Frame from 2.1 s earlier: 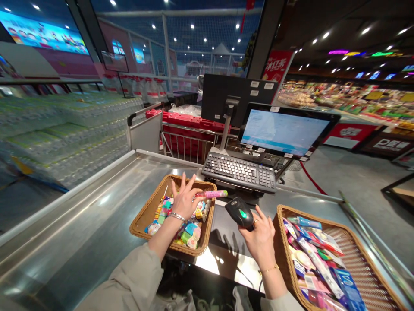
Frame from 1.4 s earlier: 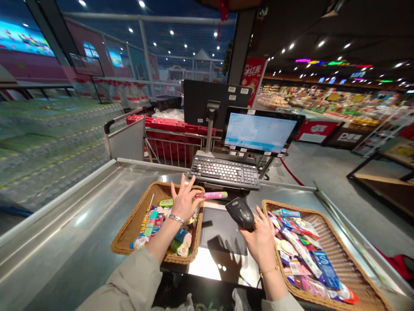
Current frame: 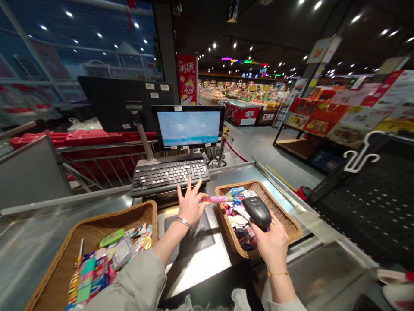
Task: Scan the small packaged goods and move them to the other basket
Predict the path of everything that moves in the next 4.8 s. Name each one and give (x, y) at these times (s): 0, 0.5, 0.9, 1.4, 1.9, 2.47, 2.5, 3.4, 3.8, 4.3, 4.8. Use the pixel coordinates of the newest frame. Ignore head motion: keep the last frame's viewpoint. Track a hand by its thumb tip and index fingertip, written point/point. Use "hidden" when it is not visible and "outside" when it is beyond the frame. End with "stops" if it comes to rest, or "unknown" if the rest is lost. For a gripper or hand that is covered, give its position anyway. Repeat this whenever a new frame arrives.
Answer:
black handheld barcode scanner: (257, 212) (276, 217) (257, 209) (212, 206) (181, 216) (170, 227) stops
pink candy tube: (217, 199) (246, 212) hidden hidden hidden hidden hidden hidden hidden hidden hidden
lime green candy case: (129, 285) (129, 285) (129, 285) (129, 285) (129, 285) (129, 285) (129, 285) hidden hidden (131, 275) (123, 253)
left hand: (209, 201)/(208, 198) (232, 202)/(236, 192) (218, 205)/(218, 194) unknown
right hand: (252, 221)/(257, 220) (271, 225)/(274, 224) (253, 219)/(257, 215) (210, 217)/(214, 213) (181, 228)/(185, 222) (171, 239)/(173, 231) (171, 239)/(173, 232) (168, 240)/(173, 238) (170, 240)/(174, 236) (170, 239)/(174, 234) (170, 239)/(173, 231)

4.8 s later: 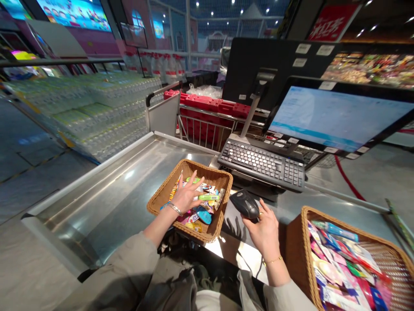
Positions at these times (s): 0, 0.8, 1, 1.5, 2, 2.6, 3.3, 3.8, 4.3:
black handheld barcode scanner: (245, 206) (248, 211) (251, 212) (258, 214) (262, 215) (267, 216) (293, 223) (352, 255) outside
lime green candy case: (207, 197) (218, 192) (221, 192) (230, 191) (234, 192) (240, 191) (256, 192) (280, 202) (302, 219)
left hand: (202, 200)/(204, 196) (213, 197)/(214, 191) (216, 197)/(217, 191) (224, 195)/(226, 190) (229, 195)/(230, 189) (234, 194)/(237, 189) (252, 196)/(254, 190) (278, 204)/(282, 199) (305, 223)/(311, 218)
right hand: (244, 216)/(246, 210) (249, 223)/(249, 217) (252, 225)/(252, 216) (259, 227)/(259, 219) (262, 228)/(262, 219) (268, 230)/(267, 222) (292, 238)/(294, 228) (341, 264)/(344, 261) (396, 308)/(403, 307)

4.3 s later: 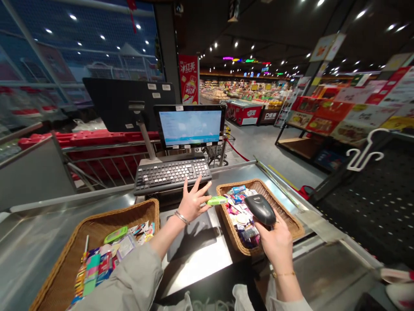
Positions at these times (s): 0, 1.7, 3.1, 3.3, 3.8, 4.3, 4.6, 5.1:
black handheld barcode scanner: (260, 210) (207, 206) (179, 224) (179, 223) stops
lime green candy case: (217, 200) (267, 230) stops
left hand: (211, 205)/(213, 198) (165, 221)/(165, 207) (133, 258)/(138, 251) (134, 260)/(136, 259) (129, 257)/(134, 261) (113, 246)/(118, 249) (115, 247)/(119, 250) (129, 251)/(120, 247)
right hand: (256, 220)/(260, 215) (205, 217)/(208, 211) (178, 235)/(182, 232) (178, 234)/(182, 230) (179, 233)/(183, 230) (180, 233)/(183, 229) stops

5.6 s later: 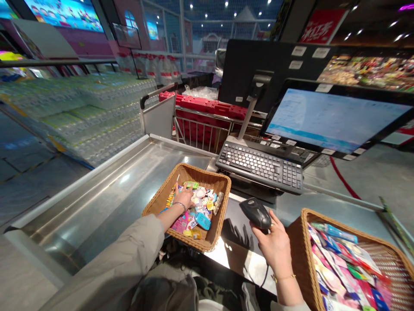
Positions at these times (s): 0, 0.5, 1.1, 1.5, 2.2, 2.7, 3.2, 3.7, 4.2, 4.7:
black handheld barcode scanner: (256, 214) (256, 215) (257, 213) (258, 213) (270, 218) (279, 225) (280, 226) (283, 226) (308, 237) (346, 259)
white and pink candy case: (200, 194) (200, 195) (204, 190) (214, 186) (239, 188) (254, 193) (257, 192) (259, 193) (272, 197) (295, 211)
left hand: (195, 204)/(193, 199) (197, 202)/(195, 196) (200, 194)/(202, 181) (209, 189)/(211, 173) (234, 193)/(238, 173) (250, 198)/(256, 177) (253, 198)/(260, 176) (256, 199)/(262, 176) (271, 204)/(279, 181) (299, 219)/(313, 194)
right hand: (254, 224)/(256, 221) (254, 224)/(256, 221) (255, 224)/(256, 219) (257, 225)/(259, 219) (270, 231)/(272, 221) (280, 240)/(278, 232) (282, 242)/(280, 233) (284, 242)/(285, 229) (305, 249)/(309, 238) (337, 270)/(339, 263)

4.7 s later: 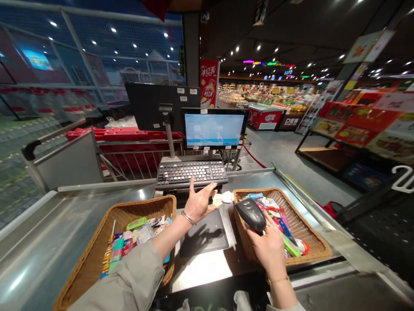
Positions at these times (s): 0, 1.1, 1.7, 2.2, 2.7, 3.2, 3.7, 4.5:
black handheld barcode scanner: (250, 214) (304, 233) (278, 217) (237, 208) (219, 210) (201, 212) (200, 213) (204, 214)
white and pink candy case: (223, 199) (260, 214) (267, 231) (274, 249) stops
left hand: (220, 204)/(217, 183) (258, 213)/(261, 193) (238, 209)/(236, 189) (203, 215)/(203, 200) (168, 224)/(167, 210) (156, 236)/(157, 221) (156, 258)/(161, 239) (160, 258)/(154, 255)
right hand: (248, 225)/(250, 220) (296, 238)/(299, 240) (271, 224)/(276, 223) (234, 217)/(237, 213) unknown

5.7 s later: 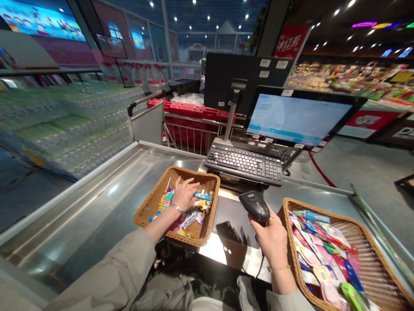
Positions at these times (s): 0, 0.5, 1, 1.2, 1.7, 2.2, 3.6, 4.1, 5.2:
black handheld barcode scanner: (255, 206) (255, 206) (258, 207) (258, 207) (258, 208) (259, 210) (287, 222) (312, 233) outside
blue candy case: (202, 196) (212, 186) (225, 185) (229, 184) (234, 184) (236, 186) (257, 190) (274, 196) (321, 228)
left hand: (197, 196)/(200, 194) (205, 186)/(208, 184) (219, 184)/(220, 184) (222, 184)/(224, 183) (227, 184)/(229, 183) (228, 185)/(231, 184) (248, 189)/(252, 188) (264, 193)/(269, 192) (309, 219)/(317, 220)
right hand: (252, 216)/(254, 213) (254, 216)/(255, 210) (258, 219)/(258, 211) (258, 219)/(257, 212) (258, 221)/(258, 215) (261, 224)/(259, 218) (286, 235)/(287, 225) (306, 243)/(308, 236) (398, 299)/(400, 304)

